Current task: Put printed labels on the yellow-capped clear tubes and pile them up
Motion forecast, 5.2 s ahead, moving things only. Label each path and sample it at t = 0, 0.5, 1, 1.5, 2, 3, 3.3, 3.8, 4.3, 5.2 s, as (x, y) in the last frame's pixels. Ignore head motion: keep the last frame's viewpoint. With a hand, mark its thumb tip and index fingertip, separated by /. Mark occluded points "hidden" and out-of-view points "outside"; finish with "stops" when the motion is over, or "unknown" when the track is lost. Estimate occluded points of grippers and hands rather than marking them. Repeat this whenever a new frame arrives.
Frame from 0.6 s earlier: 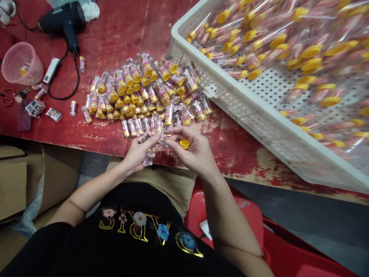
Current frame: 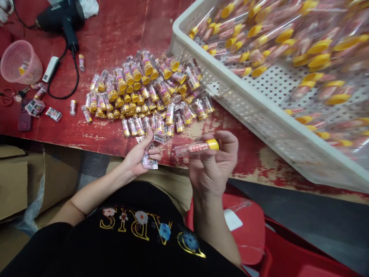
stack of printed label sleeves: (148, 154) (144, 155) (146, 158) (140, 157) (132, 153) (168, 136) (161, 137) (157, 143) (154, 142) (150, 149)
yellow-capped clear tube: (197, 147) (175, 151) (161, 142) (150, 139) (148, 125) hidden hidden hidden hidden hidden
yellow-capped clear tube: hidden hidden hidden hidden hidden hidden (304, 92) (212, 138) (206, 150) (171, 141)
left hand: (158, 129)/(152, 141) (158, 134)/(149, 143) (163, 144)/(157, 145) (152, 143)/(148, 143) (137, 136)/(140, 136) (194, 128)/(177, 122) (183, 122)/(170, 114) (172, 123)/(163, 123) (169, 122)/(160, 120) (167, 135)/(159, 132)
right hand: (201, 147)/(207, 130) (183, 160)/(185, 150) (166, 158)/(171, 144) (157, 149)/(156, 143) (154, 136)/(150, 130) (296, 101)/(297, 98) (274, 99)/(294, 97) (208, 143)/(226, 135) (201, 160)/(229, 155) (174, 154)/(179, 141)

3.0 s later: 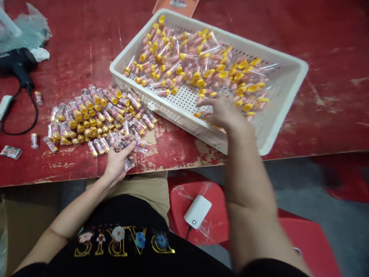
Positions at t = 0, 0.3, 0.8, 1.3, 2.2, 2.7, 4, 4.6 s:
stack of printed label sleeves: (125, 152) (122, 154) (121, 160) (119, 159) (115, 166) (112, 167) (115, 161) (111, 162)
yellow-capped clear tube: hidden (198, 108) (146, 150) (142, 159) (123, 157) (120, 159) (109, 142) (109, 142)
yellow-capped clear tube: hidden hidden hidden hidden hidden hidden (152, 136) (138, 140)
left hand: (139, 143)/(131, 140) (132, 140)/(126, 134) (126, 141)/(123, 141) (124, 141)/(120, 140) (122, 153)/(120, 150) (123, 158)/(119, 145) (122, 146)/(118, 148) (110, 140)/(111, 146)
right hand: (200, 112)/(199, 110) (189, 112)/(197, 110) (151, 152)/(160, 144) (150, 166)/(163, 158) (133, 166)/(132, 155) (134, 167)/(131, 161) (135, 135)/(140, 132) (133, 142)/(132, 143)

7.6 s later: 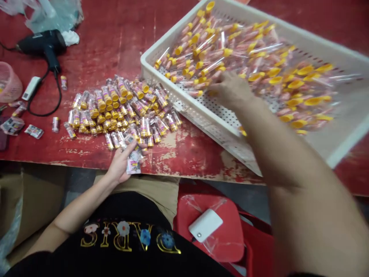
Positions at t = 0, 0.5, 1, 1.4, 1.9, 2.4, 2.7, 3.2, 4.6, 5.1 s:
stack of printed label sleeves: (132, 156) (134, 157) (128, 158) (133, 164) (128, 161) (128, 160) (129, 160) (129, 163) (118, 158) (123, 155)
yellow-capped clear tube: (212, 89) (151, 147) (155, 142) (165, 152) (160, 160) (153, 154) (164, 154) (146, 155) hidden hidden
left hand: (140, 140)/(138, 143) (141, 140)/(136, 139) (130, 138)/(130, 144) (137, 142)/(135, 146) (136, 141)/(132, 147) (137, 144)/(131, 146) (132, 139)/(131, 141) (139, 144)/(135, 141) (122, 142)/(119, 143) (128, 139)/(124, 140)
right hand: (211, 87)/(212, 88) (140, 148)/(145, 148) (154, 144)/(151, 140) (167, 157)/(173, 140) (166, 173)/(169, 160) (149, 148)/(148, 151) (166, 153)/(168, 138) (156, 168)/(157, 154) (193, 100)/(186, 96) (177, 111)/(179, 109)

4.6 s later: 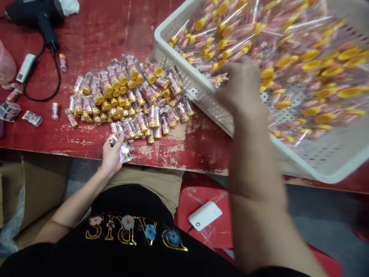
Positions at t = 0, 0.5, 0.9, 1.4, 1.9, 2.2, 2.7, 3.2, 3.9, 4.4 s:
stack of printed label sleeves: (122, 150) (128, 148) (127, 148) (133, 152) (136, 155) (136, 153) (135, 152) (129, 150) (131, 155) (130, 157)
yellow-capped clear tube: hidden (210, 85) (157, 135) (159, 147) (162, 153) (173, 151) (161, 147) (146, 143) stops
left hand: (127, 133)/(123, 134) (136, 129)/(129, 131) (131, 130)/(128, 136) (129, 123)/(134, 127) (135, 128)/(138, 133) (134, 125)/(137, 132) (144, 132)/(137, 133) (145, 138)/(139, 125) (149, 151)/(142, 127) (149, 150)/(141, 127)
right hand: (208, 86)/(201, 82) (193, 99)/(194, 97) (139, 135)/(142, 137) (153, 154)/(158, 138) (160, 160)/(162, 145) (165, 157)/(172, 141) (164, 162)/(166, 140) (155, 163)/(156, 148) (154, 154)/(157, 144) (152, 154)/(154, 144)

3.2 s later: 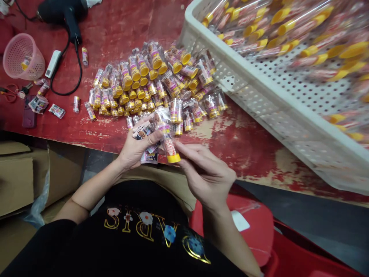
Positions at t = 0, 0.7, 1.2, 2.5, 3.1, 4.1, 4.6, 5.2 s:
stack of printed label sleeves: (147, 143) (148, 149) (147, 151) (148, 141) (143, 144) (154, 149) stops
yellow-capped clear tube: hidden hidden hidden (181, 135) (184, 150) (178, 142) (178, 141) (175, 140)
left hand: (166, 132)/(159, 117) (169, 146)/(162, 120) (169, 145)/(160, 119) (163, 123)/(154, 127) (150, 120)/(147, 130) (173, 134)/(169, 139) (186, 149)/(174, 138) (183, 148)/(172, 135)
right hand: (175, 160)/(179, 143) (174, 150)/(180, 138) (172, 150)/(176, 139) (160, 134)/(165, 133) (175, 152)/(189, 134) (177, 157)/(189, 143) (184, 155)/(194, 144) (182, 152)/(189, 144)

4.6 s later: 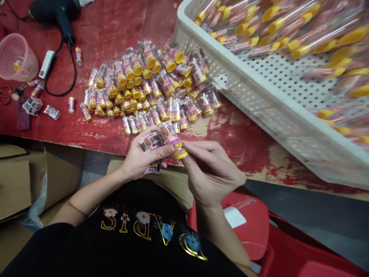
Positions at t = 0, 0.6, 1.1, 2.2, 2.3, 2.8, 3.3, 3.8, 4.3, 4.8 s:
stack of printed label sleeves: (151, 150) (150, 150) (139, 147) (144, 148) (144, 148) (146, 147) (148, 148) (149, 150) (147, 154) (142, 153)
yellow-capped clear tube: hidden hidden hidden (173, 132) (176, 130) (173, 144) (172, 150) (162, 138) (161, 140) (152, 139)
left hand: (180, 148)/(169, 137) (178, 147)/(167, 134) (147, 132)/(146, 126) (151, 126)/(149, 127) (150, 124)/(150, 125) (147, 119)/(150, 116) (149, 124)/(153, 120) (158, 132)/(154, 131) (163, 147)/(152, 136) (155, 145)/(147, 136)
right hand: (179, 153)/(188, 143) (177, 151)/(183, 143) (212, 96)/(216, 77) (154, 132)/(160, 135) (156, 129)/(160, 135) (167, 152)/(170, 138) (173, 154)/(174, 141) (172, 159)/(174, 144) (169, 152)/(174, 142) (162, 149)/(160, 141)

